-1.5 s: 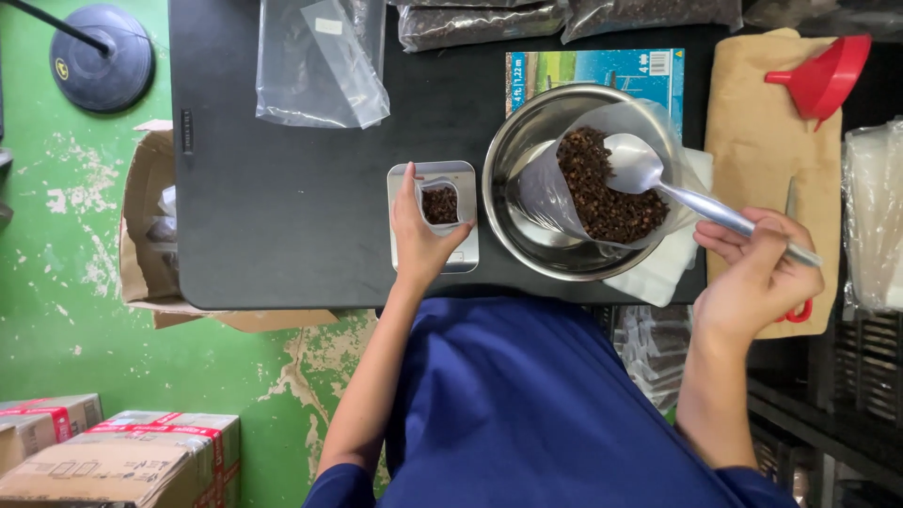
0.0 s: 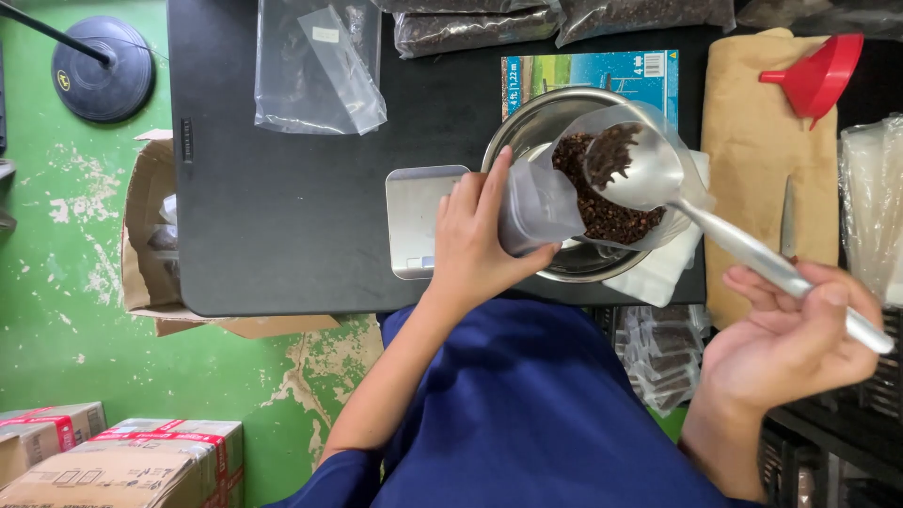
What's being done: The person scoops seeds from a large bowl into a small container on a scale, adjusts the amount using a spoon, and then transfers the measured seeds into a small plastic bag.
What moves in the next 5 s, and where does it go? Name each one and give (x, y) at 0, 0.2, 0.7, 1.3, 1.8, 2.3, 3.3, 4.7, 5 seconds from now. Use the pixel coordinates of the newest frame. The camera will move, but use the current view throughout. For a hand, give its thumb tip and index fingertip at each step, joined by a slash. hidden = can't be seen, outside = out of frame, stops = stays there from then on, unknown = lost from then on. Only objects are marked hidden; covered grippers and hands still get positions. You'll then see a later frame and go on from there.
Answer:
metal spoon: (722, 234) (676, 258) (728, 225) (713, 215) (694, 204) (697, 201) (784, 162) (605, 230) (605, 230)
small clear pouch of seeds: (538, 206) (543, 203) (418, 205) (423, 214) stops
large open plastic bag of seeds: (621, 190) (621, 190) (621, 190) (621, 190) (621, 190) (621, 190) (621, 190) (613, 123) (604, 144)
left hand: (551, 244)/(504, 152) (559, 241)/(510, 146) (450, 220)/(399, 170) (438, 249)/(335, 191) (385, 253)/(278, 221) (406, 253)/(311, 208) (551, 277)/(509, 179) (590, 187)/(542, 104) (512, 288)/(518, 277)
right hand: (828, 289)/(803, 277) (778, 341)/(763, 321) (802, 273)/(782, 258) (780, 252)/(765, 240) (741, 238)/(730, 223) (734, 236)/(725, 218) (851, 266)/(838, 254) (674, 241)/(709, 234) (661, 225)/(660, 223)

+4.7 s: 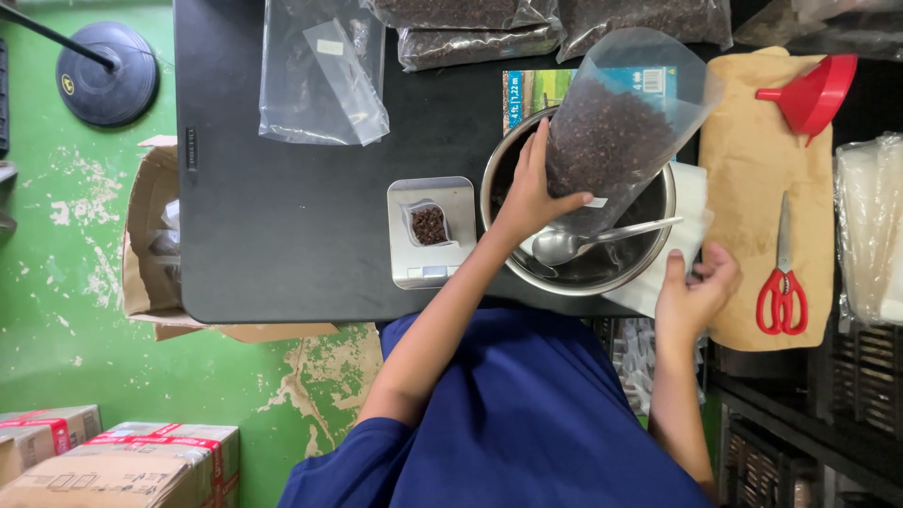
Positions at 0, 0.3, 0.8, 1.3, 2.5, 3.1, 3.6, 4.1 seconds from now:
small clear pouch of seeds: (427, 224) (427, 224) (418, 228) (290, 258) (281, 281) (265, 283) (293, 282) (282, 299)
large open plastic bag of seeds: (615, 134) (606, 155) stops
left hand: (592, 199)/(546, 116) (514, 298)/(521, 287) (390, 232)/(388, 212) (252, 265)/(250, 257) (247, 271)/(249, 267) (239, 297)/(233, 280) (278, 308)/(271, 255) (258, 294)/(263, 287)
right hand: (675, 252)/(710, 246) (663, 238)/(662, 235) (440, 239)/(441, 237) (316, 253)/(312, 253) (303, 289)/(308, 230) (269, 324)/(244, 251) (302, 304)/(294, 263) (299, 290)/(301, 296)

